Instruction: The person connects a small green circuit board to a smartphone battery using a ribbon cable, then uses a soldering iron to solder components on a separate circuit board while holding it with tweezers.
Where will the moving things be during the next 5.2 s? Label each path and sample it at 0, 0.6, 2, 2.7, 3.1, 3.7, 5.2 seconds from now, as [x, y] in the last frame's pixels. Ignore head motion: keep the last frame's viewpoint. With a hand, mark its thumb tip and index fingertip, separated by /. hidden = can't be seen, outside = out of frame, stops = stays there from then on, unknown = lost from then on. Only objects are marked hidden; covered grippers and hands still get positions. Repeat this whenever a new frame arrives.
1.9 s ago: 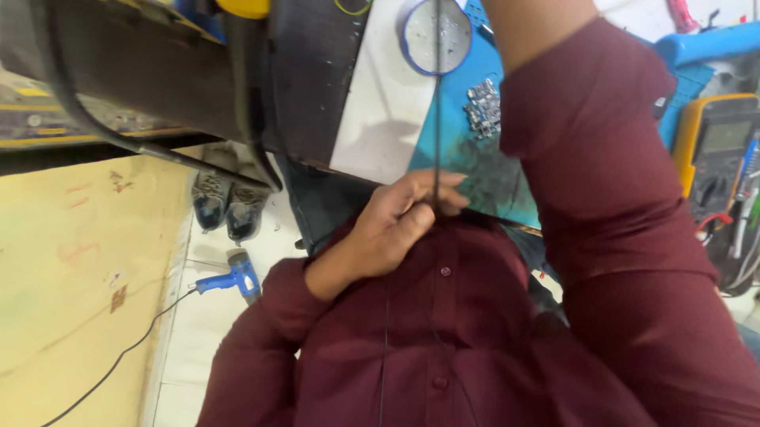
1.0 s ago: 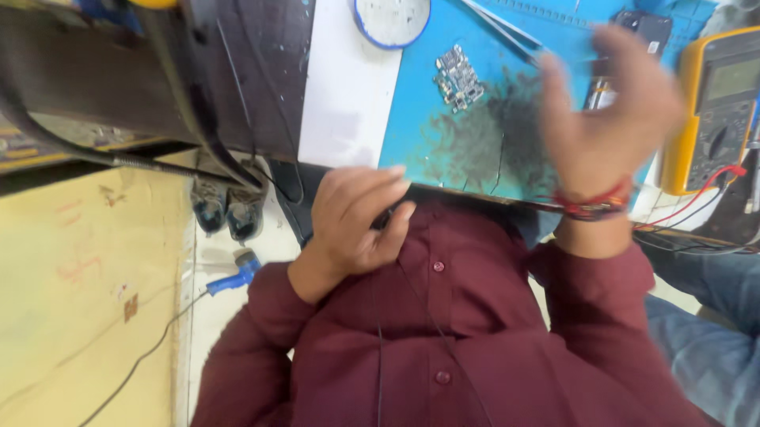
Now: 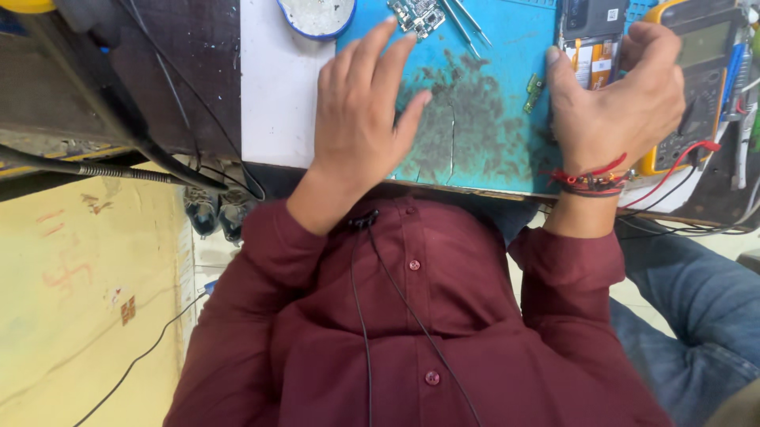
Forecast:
opened smartphone with exposed battery: [591, 50] [494, 77] [432, 112] [423, 110] [426, 112] [425, 114] [427, 97]
small green circuit board: [533, 93] hidden [517, 114] [481, 133] [483, 130] [480, 133] [476, 131]
phone motherboard with silver shields: [416, 12] [418, 29] [418, 29] [418, 29] [418, 29] hidden hidden
left hand: [422, 94]/[407, 34] [398, 90]/[376, 49] [412, 129]/[412, 107] [414, 129]/[411, 106] [418, 131]/[417, 107] [463, 171]/[474, 119] [463, 168]/[472, 135]
right hand: [562, 70]/[636, 34] [500, 113]/[538, 81] [517, 127]/[536, 114] [472, 147]/[492, 135] [476, 142]/[494, 137] [514, 126]/[517, 121] [493, 120]/[503, 119]

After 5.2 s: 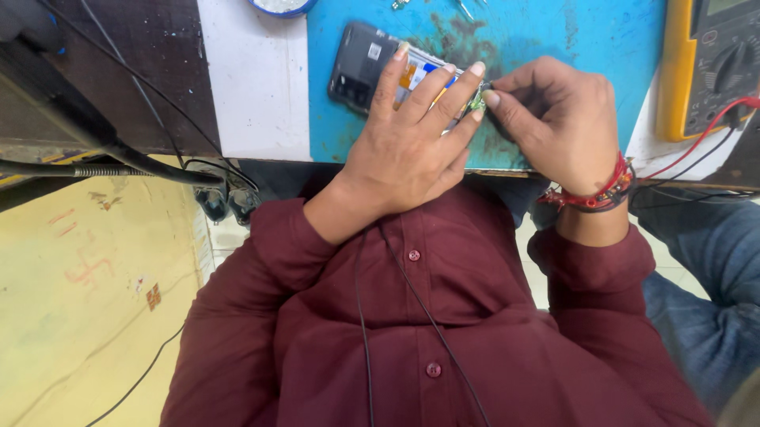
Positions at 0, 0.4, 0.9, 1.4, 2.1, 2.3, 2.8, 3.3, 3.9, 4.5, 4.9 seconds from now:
opened smartphone with exposed battery: [406, 77] [409, 66] [407, 69] [409, 68] [406, 67] [407, 64] [408, 67] [408, 67] [409, 68] [414, 60] [414, 63]
small green circuit board: [479, 101] [476, 105] [474, 104] [477, 106] [480, 104] [481, 103] [483, 102] [483, 101] [482, 99] [461, 121] [460, 120]
left hand: [460, 149]/[468, 111] [454, 156]/[465, 116] [453, 152]/[464, 117] [452, 154]/[467, 119] [449, 152]/[456, 119] [451, 152]/[457, 120] [453, 148]/[460, 116] [453, 146]/[460, 116] [447, 152]/[459, 120] [429, 144]/[442, 130] [427, 138]/[438, 126]
right hand: [492, 91]/[504, 89] [485, 81]/[500, 88] [481, 89]/[505, 86] [507, 86]/[505, 86] [486, 142]/[477, 94] [489, 137]/[481, 103] [491, 124]/[483, 103] [490, 123]/[483, 104] [487, 106]/[490, 82] [476, 130]/[470, 116] [474, 129]/[467, 117]

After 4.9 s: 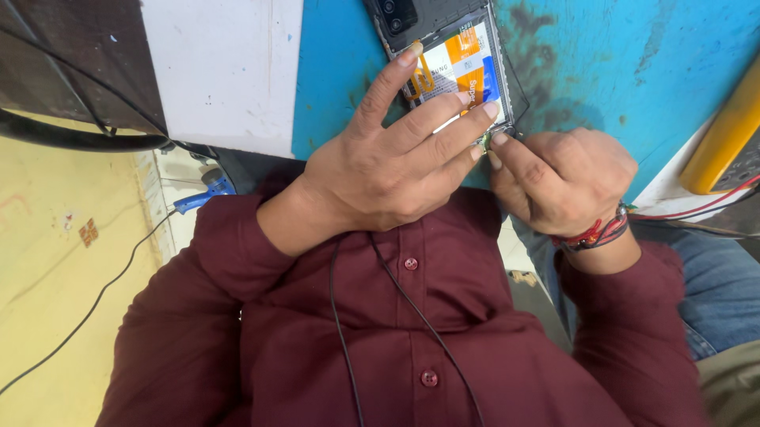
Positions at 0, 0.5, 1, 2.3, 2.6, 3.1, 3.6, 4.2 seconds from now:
small green circuit board: [486, 139] [485, 139] [482, 142] [488, 156] [492, 165] [488, 175] [490, 185] [474, 192]
left hand: [443, 156]/[458, 142] [449, 159]/[459, 143] [444, 159]/[456, 143] [438, 166]/[457, 149] [436, 169]/[457, 149] [437, 169]/[457, 150] [447, 175]/[461, 153] [453, 180]/[460, 156]
right hand: [497, 147]/[496, 137] [497, 148]/[494, 138] [493, 148]/[494, 137] [491, 147]/[495, 138] [492, 149]/[498, 143] [496, 147]/[498, 136] [510, 162]/[511, 153] [505, 177]/[497, 147]

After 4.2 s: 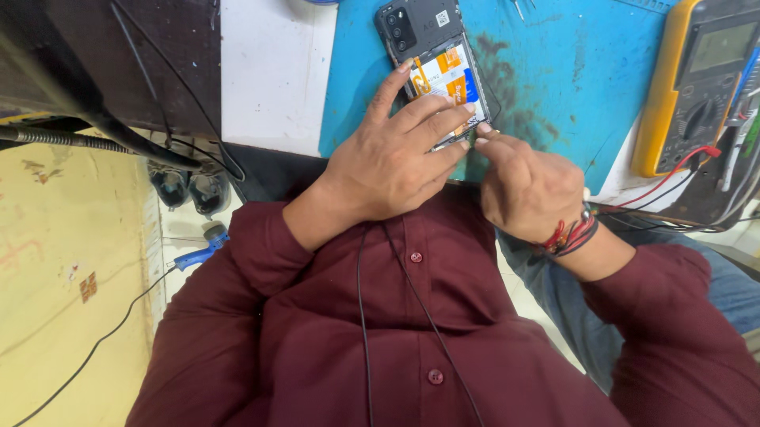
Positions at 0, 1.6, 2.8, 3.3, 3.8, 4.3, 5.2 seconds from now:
opened smartphone with exposed battery: [435, 65] [463, 35] [459, 18] stops
small green circuit board: [470, 135] [481, 98] stops
red and black test leads: [665, 185] [665, 185] [561, 162] [525, 178] [490, 119] [490, 180] [443, 192]
yellow digital multimeter: [695, 85] [695, 85] [678, 70] [722, 95] stops
left hand: [450, 165]/[453, 146] [445, 129]/[438, 10] [541, 223]/[565, 171] [431, 208]/[435, 193] [443, 196]/[457, 183] [428, 233]/[441, 221] [444, 195]/[447, 201]
right hand: [491, 167]/[481, 137] outside [652, 154]/[632, 131] [718, 179]/[701, 176] [569, 193]/[579, 181] [443, 211]/[436, 201] [457, 163]/[456, 169]

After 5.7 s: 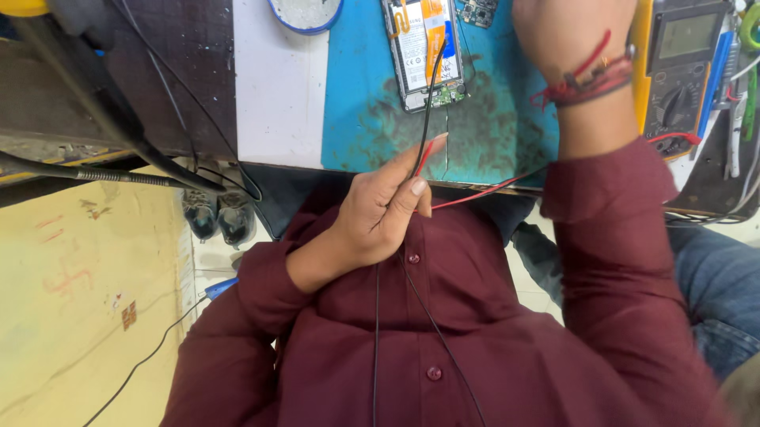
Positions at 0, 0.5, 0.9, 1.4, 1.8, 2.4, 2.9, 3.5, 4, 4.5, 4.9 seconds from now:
metal tweezers: hidden hidden [602, 69] [616, 100] [597, 84] [553, 104] [595, 161] [553, 127] [548, 122] stops
red and black test leads: [457, 200] [446, 196] [448, 193] [456, 185] [456, 188] [455, 187] [449, 181] stops
left hand: [419, 180]/[436, 135] [409, 171]/[437, 153] [418, 174]/[443, 158] [432, 186]/[449, 184] [432, 182]/[449, 180] [432, 184]/[448, 183] [384, 136]/[394, 129] [421, 136]/[433, 107] [421, 134]/[439, 100] stops

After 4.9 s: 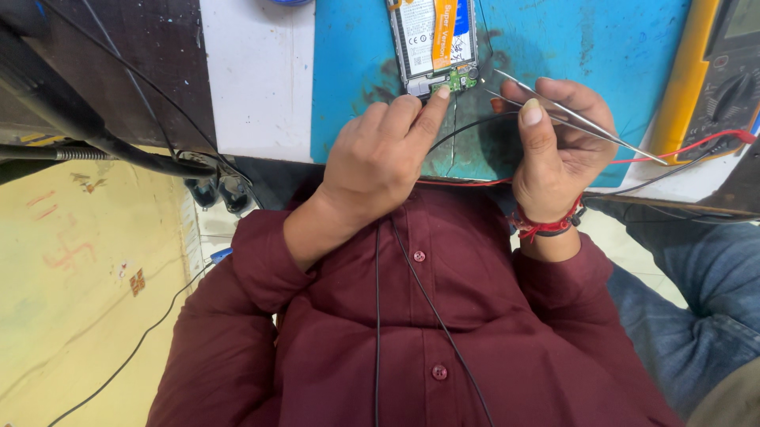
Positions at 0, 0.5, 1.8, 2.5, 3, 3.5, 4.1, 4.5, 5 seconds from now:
small green circuit board: [456, 82] [449, 80] [437, 87] stops
metal tweezers: [572, 117] [545, 110] [512, 115] [517, 111] [527, 103] [518, 111] [516, 113] [522, 109] [529, 105]
red and black test leads: [457, 181] [461, 184] [572, 174] [576, 177] stops
left hand: [423, 127]/[444, 87] [422, 127]/[443, 85] [423, 133]/[434, 88] [423, 133]/[437, 87] [425, 130]/[437, 85] [424, 133]/[435, 89] [423, 134]/[434, 89] [421, 136]/[440, 84] [410, 135]/[430, 95]
right hand: [533, 105]/[548, 83] [484, 100]/[509, 88] [458, 90]/[478, 83] [461, 90]/[481, 88] [467, 91]/[484, 84] [459, 93]/[479, 87] [459, 91]/[477, 84] [463, 93]/[482, 87] [467, 92]/[488, 83]

